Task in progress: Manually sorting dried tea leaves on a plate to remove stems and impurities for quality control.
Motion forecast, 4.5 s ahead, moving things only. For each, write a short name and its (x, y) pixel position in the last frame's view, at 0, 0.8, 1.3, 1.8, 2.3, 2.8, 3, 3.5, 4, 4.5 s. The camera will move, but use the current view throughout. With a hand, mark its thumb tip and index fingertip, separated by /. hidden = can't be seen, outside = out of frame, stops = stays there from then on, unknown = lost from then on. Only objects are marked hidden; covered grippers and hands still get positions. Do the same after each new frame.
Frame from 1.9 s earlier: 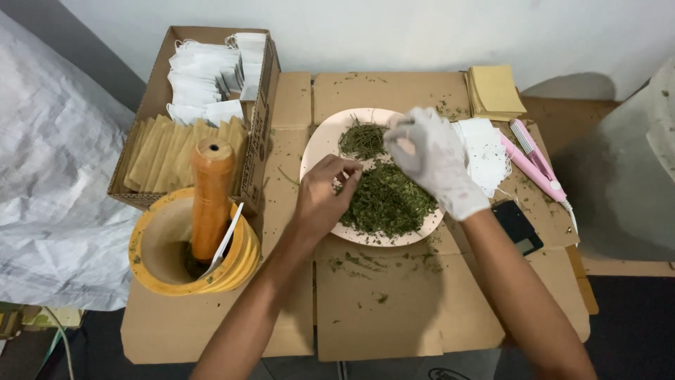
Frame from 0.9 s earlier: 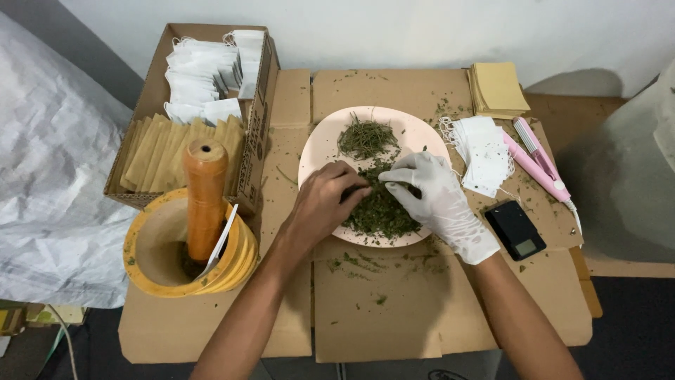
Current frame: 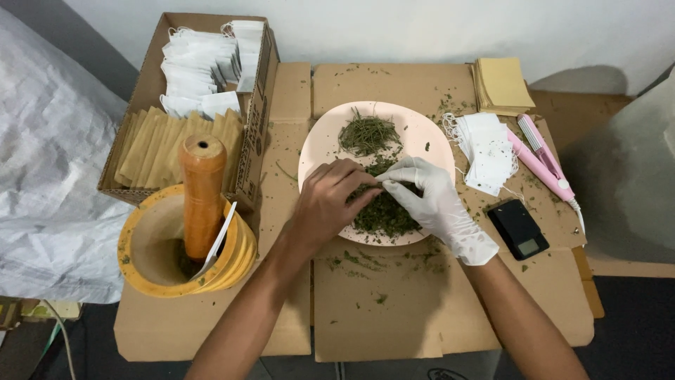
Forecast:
left hand: (377, 189)/(376, 183) (377, 186)/(376, 181) (376, 181)/(374, 182) (369, 178)/(363, 182) (370, 199)/(362, 185) (363, 192)/(362, 188) (363, 190)/(364, 187) (368, 195)/(371, 187) (362, 186)/(367, 172) (370, 191)/(375, 175)
right hand: (385, 183)/(380, 179) (388, 184)/(380, 172) (390, 179)/(385, 175) (388, 116)/(391, 117) (390, 173)/(384, 163) (384, 186)/(382, 183) (387, 185)/(378, 174) (381, 187)/(380, 181) (380, 184)/(372, 171) (380, 184)/(379, 179)

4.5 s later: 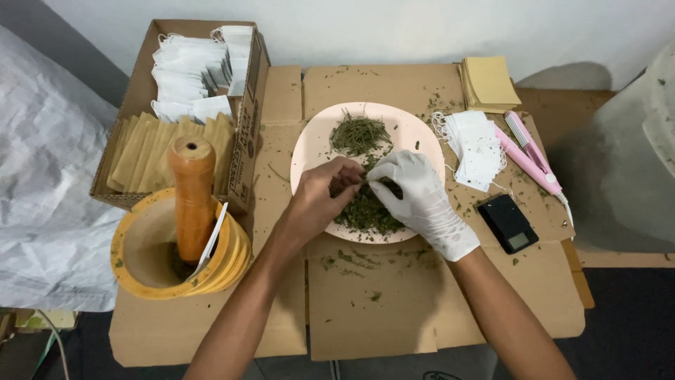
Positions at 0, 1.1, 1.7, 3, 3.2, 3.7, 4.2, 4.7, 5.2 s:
left hand: (360, 189)/(365, 174) (349, 178)/(350, 177) (352, 189)/(356, 187) (359, 181)/(361, 180) (361, 175)/(359, 166) (351, 173)/(349, 166) (350, 173)/(348, 168) (354, 179)/(353, 175) (357, 175)/(359, 176)
right hand: (371, 182)/(369, 177) (361, 197)/(361, 191) (368, 179)/(370, 177) (368, 177)/(368, 176) (371, 169)/(374, 165) (371, 119)/(369, 113) (371, 182)/(368, 172) (369, 182)/(369, 178) (365, 181)/(368, 177)

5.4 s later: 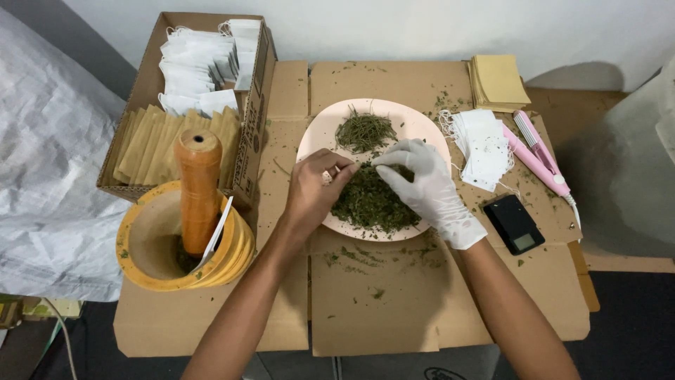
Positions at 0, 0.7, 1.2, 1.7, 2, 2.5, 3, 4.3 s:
left hand: (357, 171)/(354, 168) (366, 177)/(365, 172) (368, 173)/(365, 165) (363, 163)/(359, 161) (348, 155)/(345, 155) (365, 109)/(363, 116) (351, 115)/(348, 121) (352, 178)/(349, 174)
right hand: (376, 170)/(378, 167) (372, 169)/(373, 164) (372, 167)/(372, 163) (369, 171)/(370, 168) (376, 168)/(376, 164) (384, 164)/(385, 159) (380, 174)/(384, 166) (377, 186)/(381, 172)

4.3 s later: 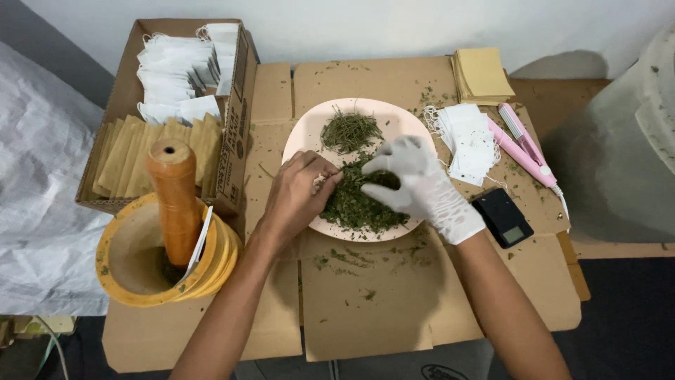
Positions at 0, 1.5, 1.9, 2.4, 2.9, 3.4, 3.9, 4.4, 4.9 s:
left hand: (337, 180)/(334, 176) (340, 179)/(340, 177) (340, 182)/(342, 178) (347, 188)/(349, 187) (349, 185)/(351, 180) (342, 175)/(341, 170) (335, 170)/(331, 172) (326, 167)/(324, 168) (326, 168)/(323, 169)
right hand: (363, 186)/(366, 172) (378, 186)/(378, 176) (373, 181)/(375, 174) (363, 182)/(365, 174) (362, 178)/(364, 174) (368, 177)/(369, 170) (357, 188)/(356, 175) (342, 209)/(340, 187) (341, 196)/(342, 180)

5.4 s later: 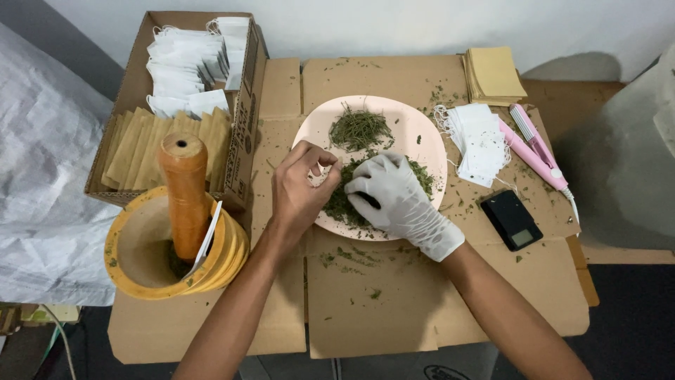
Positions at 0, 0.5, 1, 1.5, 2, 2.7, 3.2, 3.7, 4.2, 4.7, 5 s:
left hand: (335, 164)/(331, 166) (336, 166)/(333, 166) (342, 169)/(342, 168) (353, 173)/(351, 168) (352, 170)/(350, 163) (352, 169)/(349, 167) (350, 160)/(348, 160) (342, 160)/(342, 157) (363, 198)/(357, 166) (356, 182)/(359, 176) (356, 180)/(359, 175)
right hand: (346, 197)/(350, 191) (345, 191)/(346, 186) (370, 160)/(363, 157) (367, 162)/(358, 157) (368, 166)/(362, 163) (349, 183)/(356, 163) (376, 150)/(381, 153) (385, 113)/(384, 113) (384, 204)/(383, 162) (390, 179)/(390, 153) (381, 188)/(383, 160)

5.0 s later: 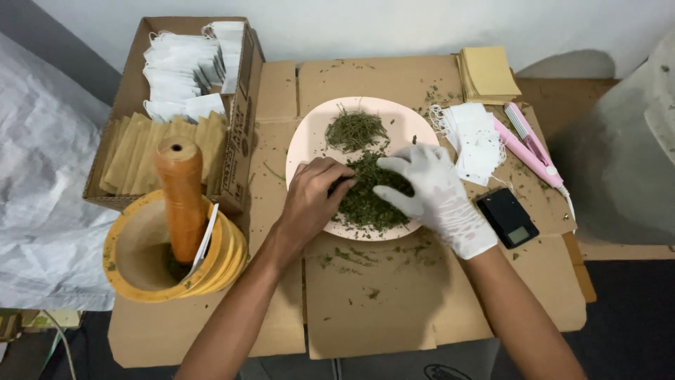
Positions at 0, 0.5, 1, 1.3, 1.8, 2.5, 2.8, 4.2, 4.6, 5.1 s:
left hand: (353, 181)/(356, 177) (355, 180)/(354, 172) (355, 181)/(355, 176) (361, 186)/(360, 172) (362, 181)/(363, 178) (355, 184)/(356, 182) (357, 189)/(356, 185) (360, 186)/(354, 162) (353, 188)/(352, 173) (351, 183)/(352, 178)
right hand: (377, 190)/(379, 161) (373, 190)/(371, 173) (378, 183)/(374, 177) (377, 177)/(373, 171) (376, 181)/(371, 172) (380, 188)/(379, 183) (385, 178)/(386, 172) (387, 128)/(379, 126) (369, 126)/(366, 118) (372, 197)/(374, 176)

